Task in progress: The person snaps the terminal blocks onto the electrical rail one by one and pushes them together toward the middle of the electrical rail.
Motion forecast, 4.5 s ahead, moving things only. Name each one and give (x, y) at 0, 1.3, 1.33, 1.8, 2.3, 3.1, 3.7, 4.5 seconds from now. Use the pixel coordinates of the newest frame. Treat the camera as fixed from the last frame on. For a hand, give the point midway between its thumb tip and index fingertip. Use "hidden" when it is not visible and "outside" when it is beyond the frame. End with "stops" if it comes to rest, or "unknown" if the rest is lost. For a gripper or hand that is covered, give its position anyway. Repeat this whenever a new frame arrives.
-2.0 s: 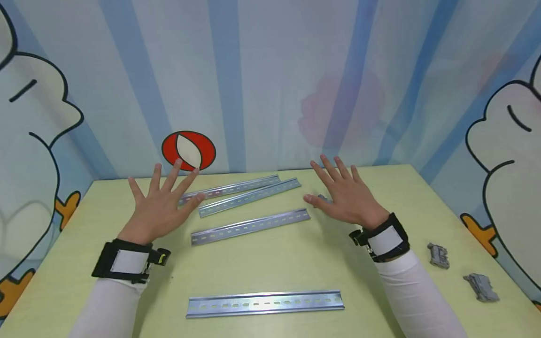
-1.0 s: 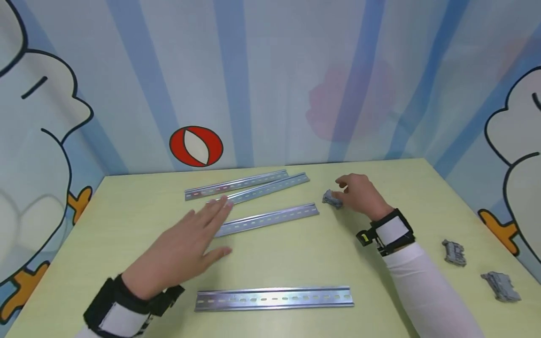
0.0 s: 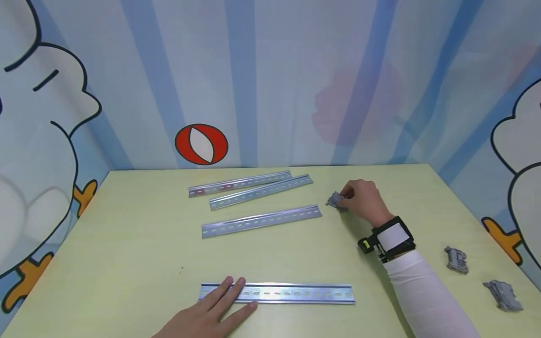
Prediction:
slotted metal rail: (277, 294) (267, 243) stops
gray terminal block: (336, 198) (329, 226) (329, 226) (326, 227) (325, 227) (329, 226) (312, 228) (292, 232)
left hand: (253, 315) (250, 269) (250, 269) (250, 269) (248, 267) (238, 270) stops
right hand: (334, 196) (324, 219) (324, 219) (323, 217) (321, 217) (323, 216) (306, 221) (286, 224)

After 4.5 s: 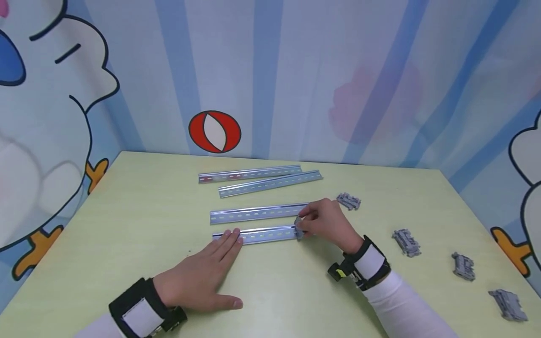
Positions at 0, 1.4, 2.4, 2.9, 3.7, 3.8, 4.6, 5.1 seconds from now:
gray terminal block: (298, 227) (269, 231) stops
gray terminal block: (349, 200) (349, 200) (349, 200) (344, 200) (347, 204) (348, 206) (337, 225) (333, 226)
right hand: (295, 218) (264, 219) (341, 190) (344, 195) (344, 201) (345, 203) (335, 217) (334, 216)

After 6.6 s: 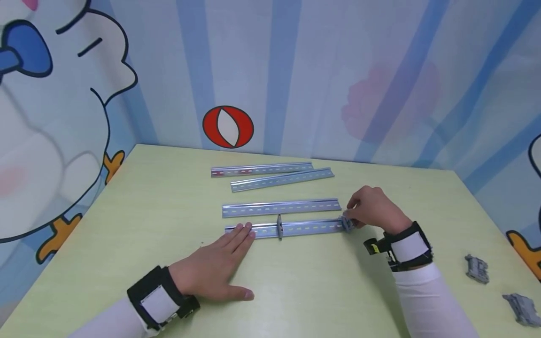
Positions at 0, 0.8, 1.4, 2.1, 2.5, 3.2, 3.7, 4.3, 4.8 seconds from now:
gray terminal block: (347, 223) (342, 221) (321, 223) (316, 223) (305, 224) (292, 225) (283, 226) stops
right hand: (339, 211) (336, 212) (318, 214) (314, 217) (303, 217) (291, 218) (285, 220) (281, 222) (289, 218)

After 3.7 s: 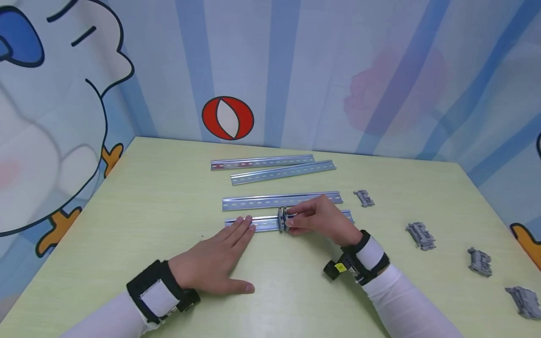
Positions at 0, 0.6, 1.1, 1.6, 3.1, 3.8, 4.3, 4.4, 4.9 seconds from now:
gray terminal block: (364, 198) (364, 198) (364, 198) hidden (365, 204) (365, 216) (352, 215) (350, 215) (348, 215)
right hand: (285, 215) (282, 216) (289, 212) (325, 193) (357, 199) (354, 210) (346, 208) stops

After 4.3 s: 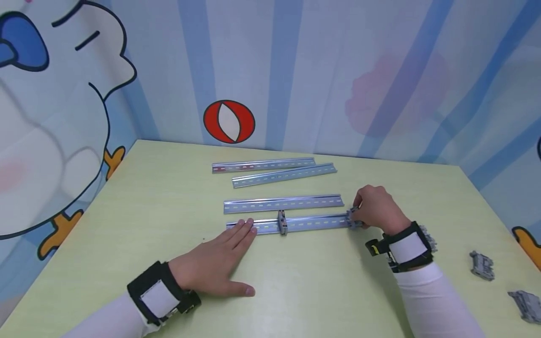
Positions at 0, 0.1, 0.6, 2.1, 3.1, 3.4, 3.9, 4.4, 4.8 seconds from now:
gray terminal block: (353, 218) (352, 218) (349, 218) (349, 218) (329, 219) (317, 220) (302, 221) (291, 222) (287, 221)
right hand: (348, 211) (347, 210) (346, 209) (344, 209) (324, 212) (313, 213) (298, 214) (290, 214) (286, 215)

